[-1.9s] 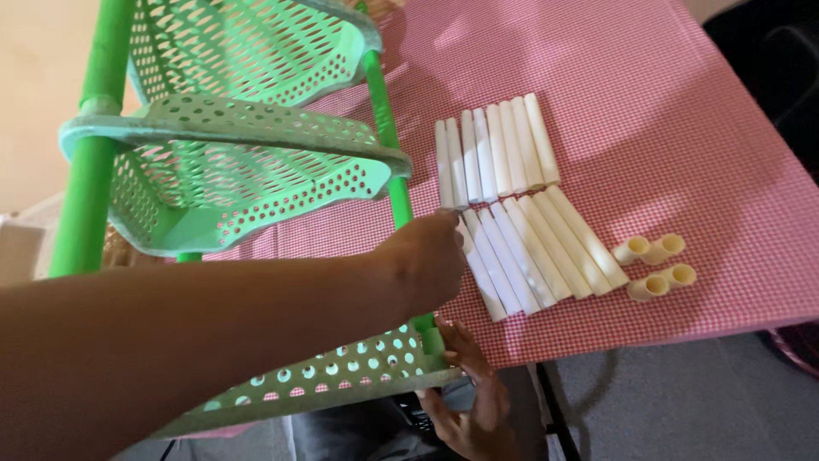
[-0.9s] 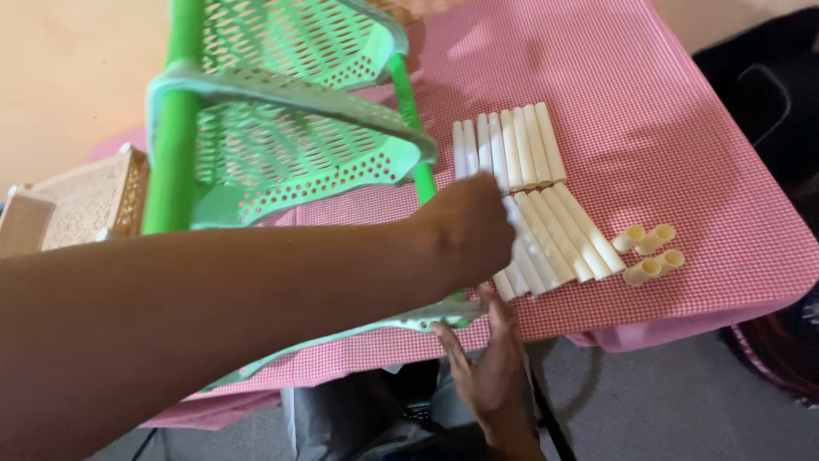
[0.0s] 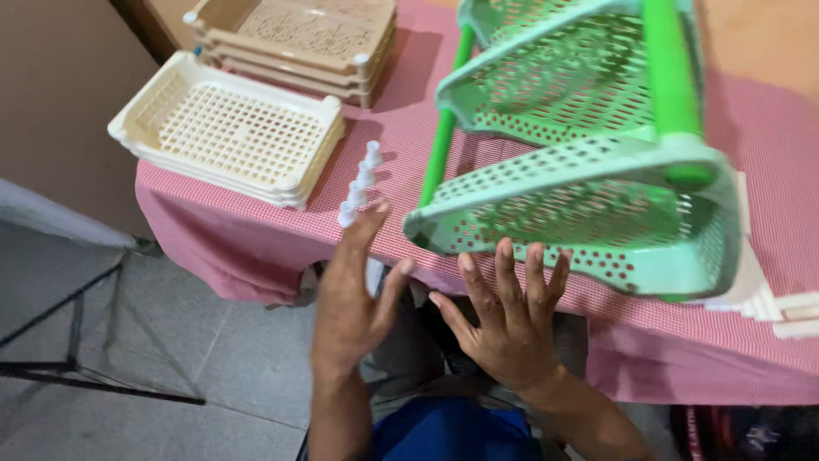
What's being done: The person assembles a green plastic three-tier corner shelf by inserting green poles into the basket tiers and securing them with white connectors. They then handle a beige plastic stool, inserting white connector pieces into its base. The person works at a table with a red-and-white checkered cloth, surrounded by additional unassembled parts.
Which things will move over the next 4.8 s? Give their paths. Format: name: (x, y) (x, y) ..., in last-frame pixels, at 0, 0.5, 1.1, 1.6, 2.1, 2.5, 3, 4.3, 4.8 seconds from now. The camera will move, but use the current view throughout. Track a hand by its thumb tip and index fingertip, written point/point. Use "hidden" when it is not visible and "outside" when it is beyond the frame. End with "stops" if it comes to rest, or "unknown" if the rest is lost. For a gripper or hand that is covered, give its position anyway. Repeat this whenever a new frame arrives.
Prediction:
green three-tier corner shelf: (576, 109) (511, 88) (500, 90) (528, 84) (568, 79) (590, 117) (609, 124) (617, 84) (651, 35)
left hand: (414, 262)/(386, 206) (365, 193)/(393, 177) (405, 184)/(426, 180) (400, 185)/(430, 184) (472, 242)/(418, 195) (461, 222)/(446, 192) (442, 211)/(456, 191) (535, 124)/(543, 113) (537, 82)/(555, 67)
right hand: (435, 299)/(464, 259) (416, 279)/(411, 237) (444, 270)/(442, 236) (437, 268)/(428, 228) (605, 267)/(680, 244) (648, 288)/(745, 282) (694, 290)/(747, 278) outside outside

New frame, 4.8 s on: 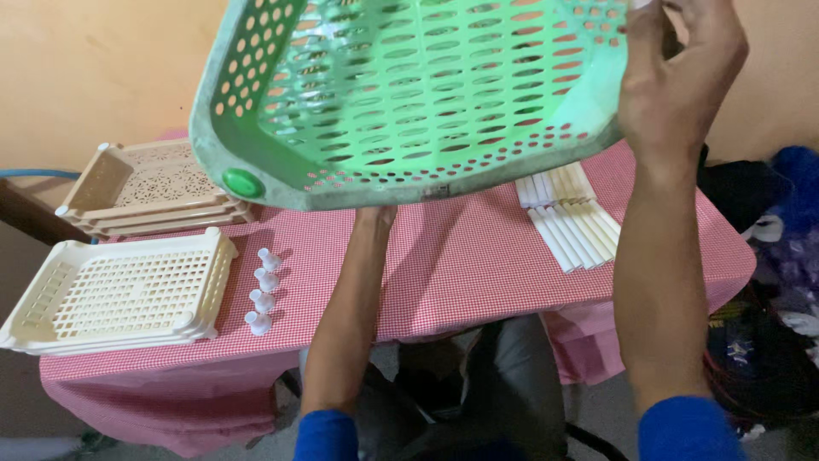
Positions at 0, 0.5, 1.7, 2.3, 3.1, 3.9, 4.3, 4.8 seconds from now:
green three-tier corner shelf: (416, 90) (386, 67) (393, 64) (385, 60) (385, 60) (385, 60) (385, 60) (402, 62)
left hand: (367, 145)/(380, 127) (376, 128)/(375, 109) (366, 93)/(384, 96) (386, 140)/(355, 98) (389, 123)/(367, 87) (412, 212)/(386, 167) (407, 190)/(388, 148) (372, 115)/(387, 87)
right hand: (642, 2)/outside (448, 160)/(482, 80) (415, 141)/(437, 70) (414, 131)/(436, 66) (419, 121)/(441, 75) (420, 220)/(431, 169) (490, 151)/(543, 109) (496, 147)/(510, 141)

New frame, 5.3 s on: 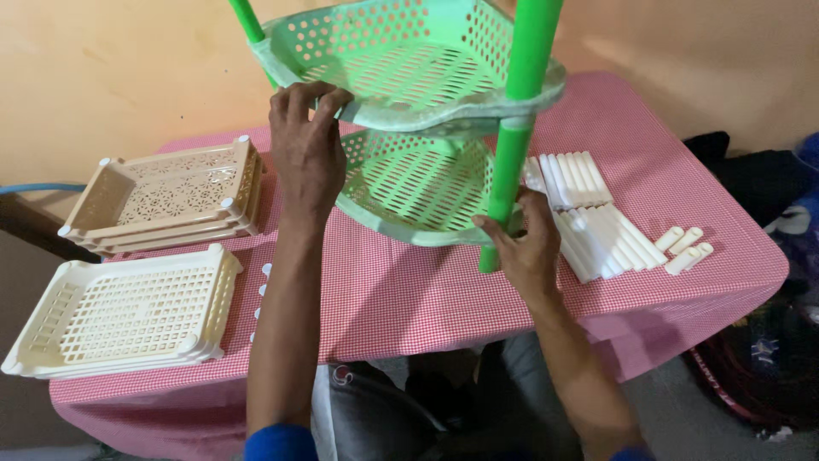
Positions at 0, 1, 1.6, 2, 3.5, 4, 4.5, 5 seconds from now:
green three-tier corner shelf: (409, 83) (422, 82) (430, 105) (409, 110) (416, 85) (396, 97) (393, 96) (413, 84)
left hand: (334, 118)/(345, 93) (558, 147)/(489, 65) (412, 111)/(375, 103) (349, 126)/(318, 113) (353, 95)/(352, 66) (314, 118)/(302, 86) (436, 128)/(362, 66) (427, 103)/(372, 48)
right hand: (477, 219)/(506, 196) (504, 213)/(506, 199) (440, 279)/(469, 241) (484, 252)/(483, 238) (476, 224)/(488, 205) (450, 242)/(458, 217) (479, 226)/(474, 194) (461, 239)/(462, 218)

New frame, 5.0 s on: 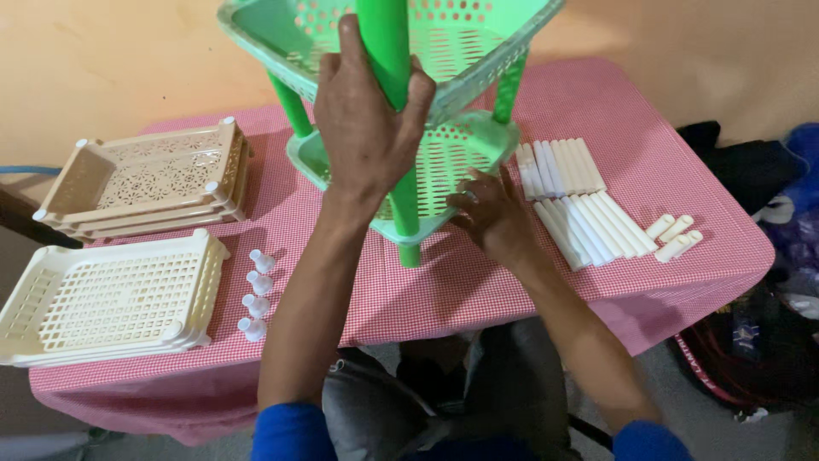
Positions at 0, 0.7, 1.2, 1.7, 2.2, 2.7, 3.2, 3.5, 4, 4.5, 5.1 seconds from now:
green three-tier corner shelf: (403, 58) (412, 77) (409, 71) (396, 83) (413, 68) (394, 81) (361, 90) (344, 75) (369, 67) (398, 61) (397, 59)
left hand: (418, 79)/(360, 18) (310, 71)/(290, 41) (421, 140)/(396, 110) (532, 84)/(486, 76) (463, 111)/(423, 86) (308, 54)/(345, 94) (250, 88)/(298, 75) (392, 131)/(325, 92) (368, 84)/(328, 59) (253, 39)/(217, 10) (214, 24)/outside
right hand: (452, 223)/(452, 202) (413, 244)/(403, 226) (511, 171)/(535, 150) (503, 167)/(507, 160) (473, 226)/(479, 197) (424, 260)/(432, 227) (412, 270)/(412, 236) (470, 177)/(469, 166) (438, 125)/(448, 124) (479, 156)/(497, 147) (478, 200)/(496, 190)

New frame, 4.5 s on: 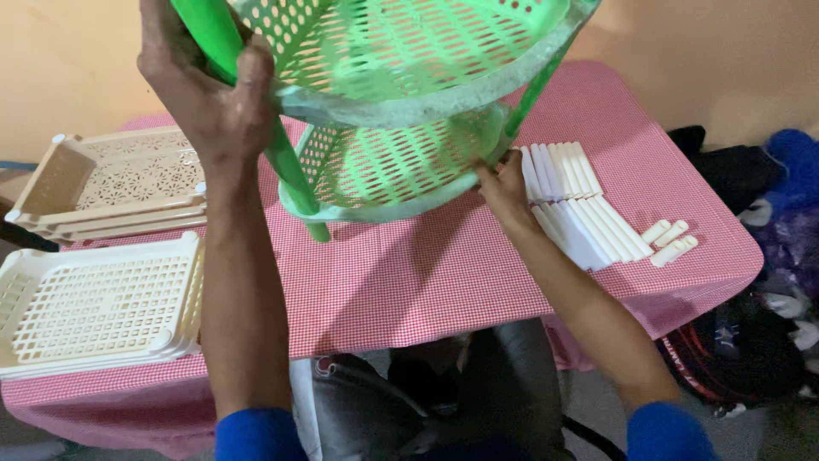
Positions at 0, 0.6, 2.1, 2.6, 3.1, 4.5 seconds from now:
green three-tier corner shelf: (403, 64) (401, 62) (402, 64) (484, 14) (611, 12) outside
left hand: (253, 37)/(216, 5) (210, 19)/outside (376, 119)/(414, 79) unknown
right hand: (476, 159)/(493, 151) (475, 204)/(493, 194) (432, 221)/(403, 199) (503, 140)/(475, 123) (598, 131)/(576, 112) (601, 143)/(593, 116)

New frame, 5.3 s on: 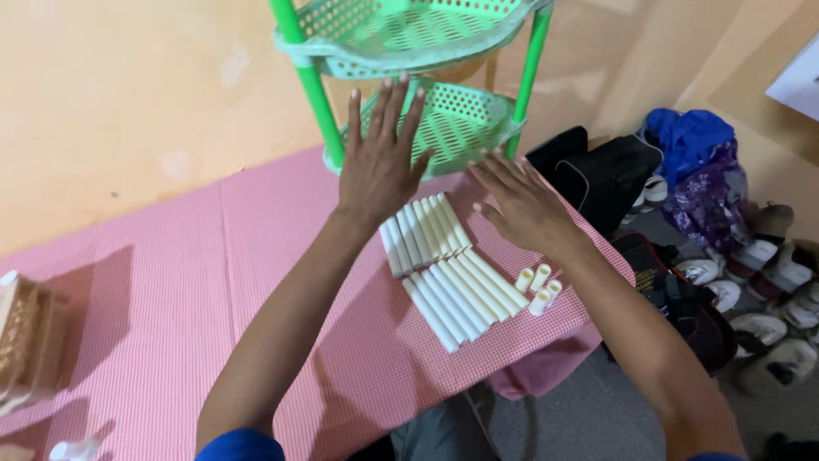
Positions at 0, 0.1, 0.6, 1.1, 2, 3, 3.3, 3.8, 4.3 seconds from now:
stack of cream rectangular baskets: outside outside outside outside outside outside outside outside (80, 401)
left hand: (432, 155)/(418, 90) (428, 190)/(408, 127) (400, 360)/(361, 297) outside/(224, 420) outside outside outside outside outside
right hand: (478, 208)/(474, 162) (479, 229)/(481, 177) (446, 361)/(457, 306) (305, 452)/(307, 385) outside outside outside outside outside

